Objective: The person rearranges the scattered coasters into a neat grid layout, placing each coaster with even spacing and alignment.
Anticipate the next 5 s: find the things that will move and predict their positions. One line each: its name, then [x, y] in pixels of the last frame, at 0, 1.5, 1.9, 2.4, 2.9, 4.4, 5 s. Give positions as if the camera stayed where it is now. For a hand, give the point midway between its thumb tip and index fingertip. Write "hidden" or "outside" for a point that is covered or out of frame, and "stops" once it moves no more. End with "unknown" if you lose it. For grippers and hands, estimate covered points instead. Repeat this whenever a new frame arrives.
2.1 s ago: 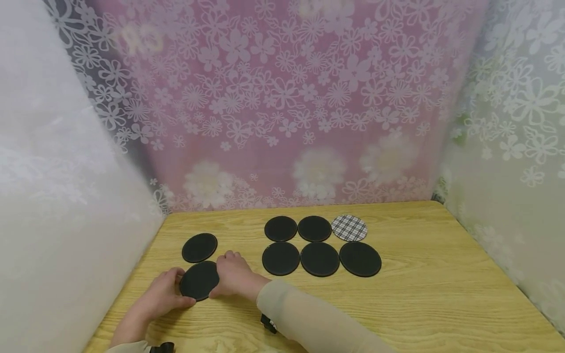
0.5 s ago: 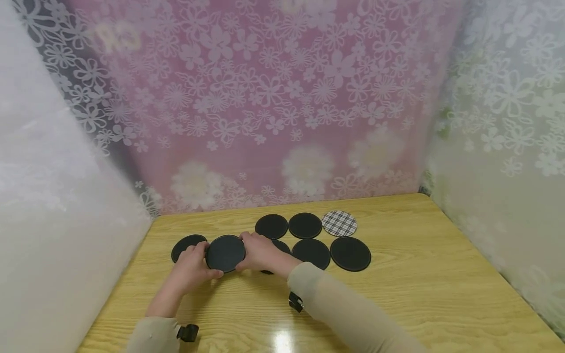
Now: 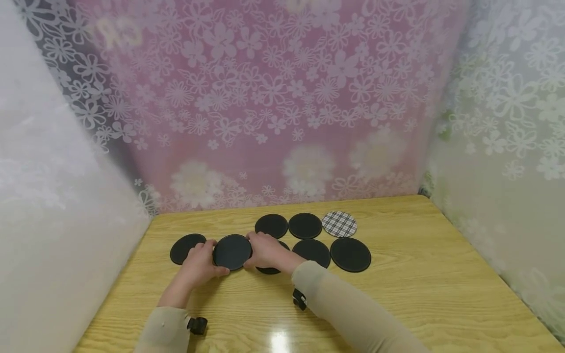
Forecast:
left hand: [230, 256] [233, 261] [233, 261] [232, 260] [227, 256] [188, 246] [189, 253]
right hand: [251, 251] [254, 252] [254, 253] [254, 253] [253, 248] [219, 244] [216, 250]

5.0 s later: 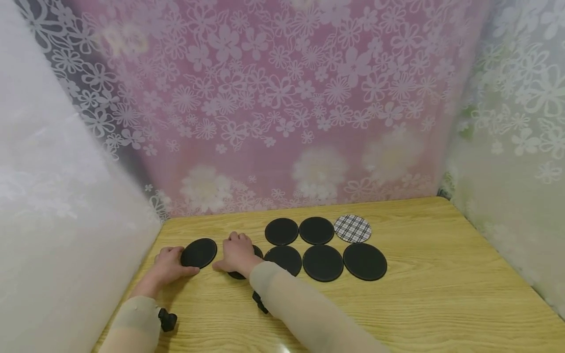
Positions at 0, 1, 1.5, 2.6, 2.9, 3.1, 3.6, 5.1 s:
round black coaster: [199, 253] [204, 253] [203, 250] [218, 233] [229, 229] [236, 227] [246, 224] [248, 230]
left hand: [199, 258] [202, 259] [202, 256] [217, 240] [227, 235] [234, 233] [243, 229] [245, 234]
right hand: [225, 256] [224, 257] [223, 253] [237, 234] [247, 230] [253, 228] [264, 226] [266, 230]

